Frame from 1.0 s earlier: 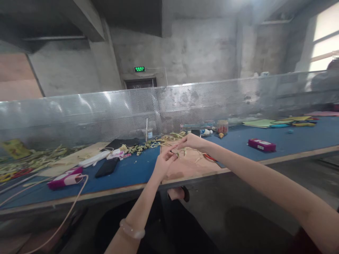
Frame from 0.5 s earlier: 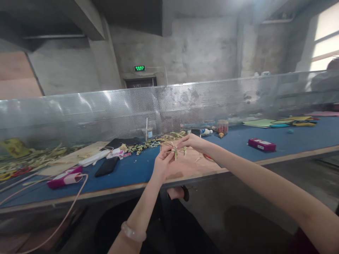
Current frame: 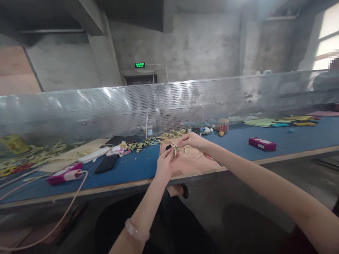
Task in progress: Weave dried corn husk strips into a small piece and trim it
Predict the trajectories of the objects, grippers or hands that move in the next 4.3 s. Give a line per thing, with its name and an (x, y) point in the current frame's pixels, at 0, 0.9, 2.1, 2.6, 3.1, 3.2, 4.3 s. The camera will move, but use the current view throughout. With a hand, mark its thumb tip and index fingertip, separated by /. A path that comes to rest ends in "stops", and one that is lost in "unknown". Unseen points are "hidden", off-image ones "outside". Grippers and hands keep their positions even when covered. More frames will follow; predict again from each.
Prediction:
left hand: (175, 150)/(174, 148) (177, 153)/(175, 152) (176, 153)/(175, 151) (177, 152)/(176, 150) (180, 154)/(177, 149) stops
right hand: (179, 146)/(177, 146) (182, 152)/(178, 156) (179, 150)/(175, 149) (177, 148)/(178, 152) stops

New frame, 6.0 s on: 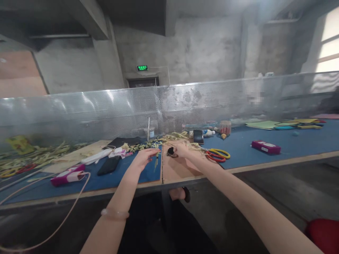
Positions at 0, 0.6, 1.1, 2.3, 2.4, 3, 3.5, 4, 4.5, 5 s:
small woven husk strip piece: (157, 157) (170, 151) (158, 154) (149, 150) (148, 151) (146, 150) (152, 158) (156, 159) (156, 162) (156, 162)
red and yellow scissors: (216, 155) (216, 155) hidden (213, 132) (206, 141) (176, 165) stops
left hand: (159, 151)/(160, 151) (173, 153)/(174, 152) (160, 152)/(162, 152) (149, 148)/(150, 147) (148, 147)/(148, 146) (146, 147)/(145, 148) (155, 154)/(153, 155) (158, 155)/(156, 157) (160, 158)/(158, 158) (160, 158)/(159, 158)

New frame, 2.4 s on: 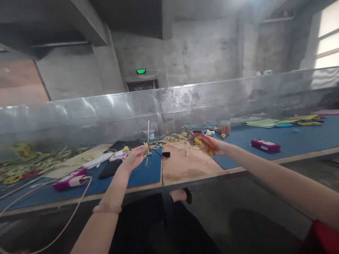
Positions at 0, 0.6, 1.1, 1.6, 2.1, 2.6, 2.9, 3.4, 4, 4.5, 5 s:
small woven husk strip piece: (148, 153) (146, 153) (152, 160) (156, 161) (155, 164) (155, 164) (156, 166) (151, 156) (158, 157) (160, 157) (165, 157)
red and yellow scissors: (203, 141) (171, 166) (172, 163) (173, 164) (174, 165) (173, 165) (172, 163) (193, 154) (200, 155) stops
left hand: (147, 149)/(147, 149) (145, 150)/(144, 151) (154, 156)/(153, 157) (158, 157)/(156, 159) (159, 160)/(158, 160) (159, 160)/(158, 160) (159, 161)/(158, 161) (151, 154)/(150, 156) (158, 155)/(157, 156) (160, 155)/(160, 156) (167, 154)/(167, 155)
right hand: (197, 138)/(201, 145) (166, 156)/(169, 170) (169, 152)/(167, 166) unknown

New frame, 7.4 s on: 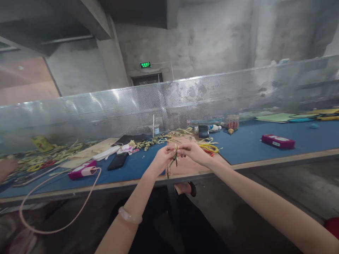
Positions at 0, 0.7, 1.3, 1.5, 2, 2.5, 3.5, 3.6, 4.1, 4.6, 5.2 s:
small woven husk strip piece: (175, 152) (177, 153) (179, 154) (179, 155) (180, 153) (181, 153) (181, 156) (181, 155) (181, 154) stops
left hand: (177, 152)/(174, 150) (179, 154)/(175, 155) (180, 157)/(179, 159) (179, 156)/(178, 157) (182, 158)/(180, 155) (184, 157)/(183, 155) (179, 157)/(180, 158) (179, 157)/(179, 156) (177, 155)/(179, 153) (181, 158)/(182, 153) (179, 156)/(179, 153)
right hand: (178, 152)/(177, 155) (179, 153)/(180, 158) (182, 154)/(183, 158) (182, 153)/(183, 158) (181, 152)/(182, 157) (183, 153)/(183, 156) (184, 155)/(184, 158) (185, 155)/(184, 158) (184, 154)/(183, 157) (183, 152)/(183, 157) (180, 152)/(180, 157)

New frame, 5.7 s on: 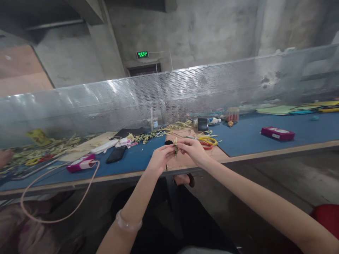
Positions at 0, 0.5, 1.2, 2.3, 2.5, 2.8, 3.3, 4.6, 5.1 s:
right hand: (177, 145)/(175, 146) (178, 149)/(175, 149) (179, 148)/(180, 152) (179, 148)/(179, 151) (179, 148)/(179, 150) (181, 148)/(180, 151) (182, 152)/(175, 151) (182, 150)/(180, 154) (183, 149)/(181, 152)

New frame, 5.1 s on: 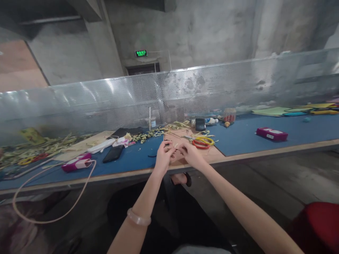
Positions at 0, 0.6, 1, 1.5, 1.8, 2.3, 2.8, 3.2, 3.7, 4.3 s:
left hand: (176, 148)/(174, 144) (179, 151)/(179, 149) (178, 150)/(178, 148) (179, 151)/(179, 149) (178, 150)/(179, 148) (178, 150)/(179, 149) (181, 155)/(183, 156) (180, 154)/(183, 156) (179, 151)/(181, 153) (179, 151)/(181, 152)

